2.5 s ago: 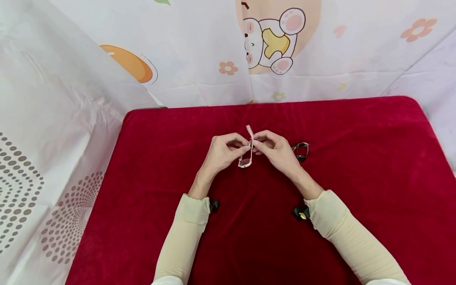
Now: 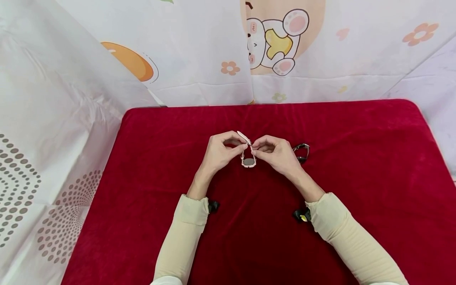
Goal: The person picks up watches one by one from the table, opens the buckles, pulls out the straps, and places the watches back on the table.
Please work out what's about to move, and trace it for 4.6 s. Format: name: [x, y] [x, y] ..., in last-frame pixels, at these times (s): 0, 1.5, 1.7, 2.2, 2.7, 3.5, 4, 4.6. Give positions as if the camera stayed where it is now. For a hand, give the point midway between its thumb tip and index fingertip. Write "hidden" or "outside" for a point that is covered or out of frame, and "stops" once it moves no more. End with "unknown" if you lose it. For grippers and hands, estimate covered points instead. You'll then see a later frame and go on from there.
pink wristwatch: [249, 160] [249, 158] [248, 158] [248, 160] [244, 160] [241, 158] stops
left hand: [245, 145] [239, 138] [237, 136] [234, 136] [230, 135] [226, 133] [225, 135] [222, 136]
right hand: [252, 150] [253, 150] [254, 150] [255, 149] [255, 143] [251, 137] stops

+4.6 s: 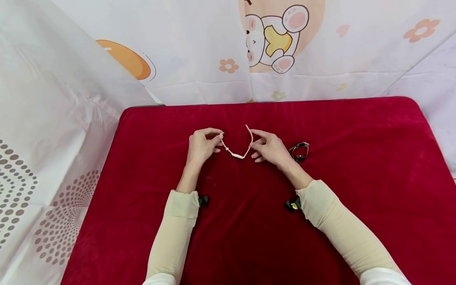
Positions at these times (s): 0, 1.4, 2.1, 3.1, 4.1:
left hand: [221, 135] [219, 134] [224, 136] [237, 131] [256, 133]
right hand: [248, 137] [250, 141] [249, 146] [258, 144] [276, 145]

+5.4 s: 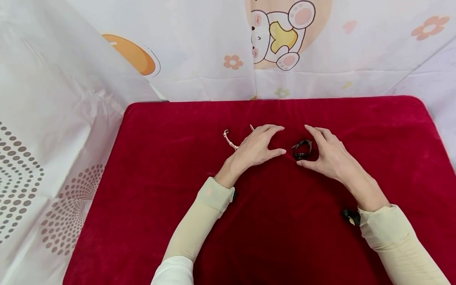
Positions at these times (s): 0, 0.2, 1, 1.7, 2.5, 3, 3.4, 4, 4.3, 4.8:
black wristwatch: [303, 150] [303, 150] [303, 150] [303, 150] [306, 150] [308, 148] [308, 145] [309, 143] stops
left hand: [284, 140] [286, 142] [294, 149] [297, 152] [298, 151] [300, 150] [300, 147] [303, 146] [302, 144] [299, 141]
right hand: [303, 144] [306, 144] [312, 149] [311, 152] [310, 150] [310, 149] [311, 147] [312, 145] stops

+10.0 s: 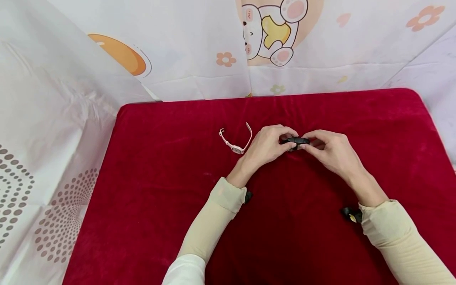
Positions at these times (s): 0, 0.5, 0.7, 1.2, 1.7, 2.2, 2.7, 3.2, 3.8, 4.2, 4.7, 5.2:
left hand: [297, 142] [297, 142] [297, 142] [295, 141] [294, 142] [293, 142] [293, 143] [293, 141] [290, 141] stops

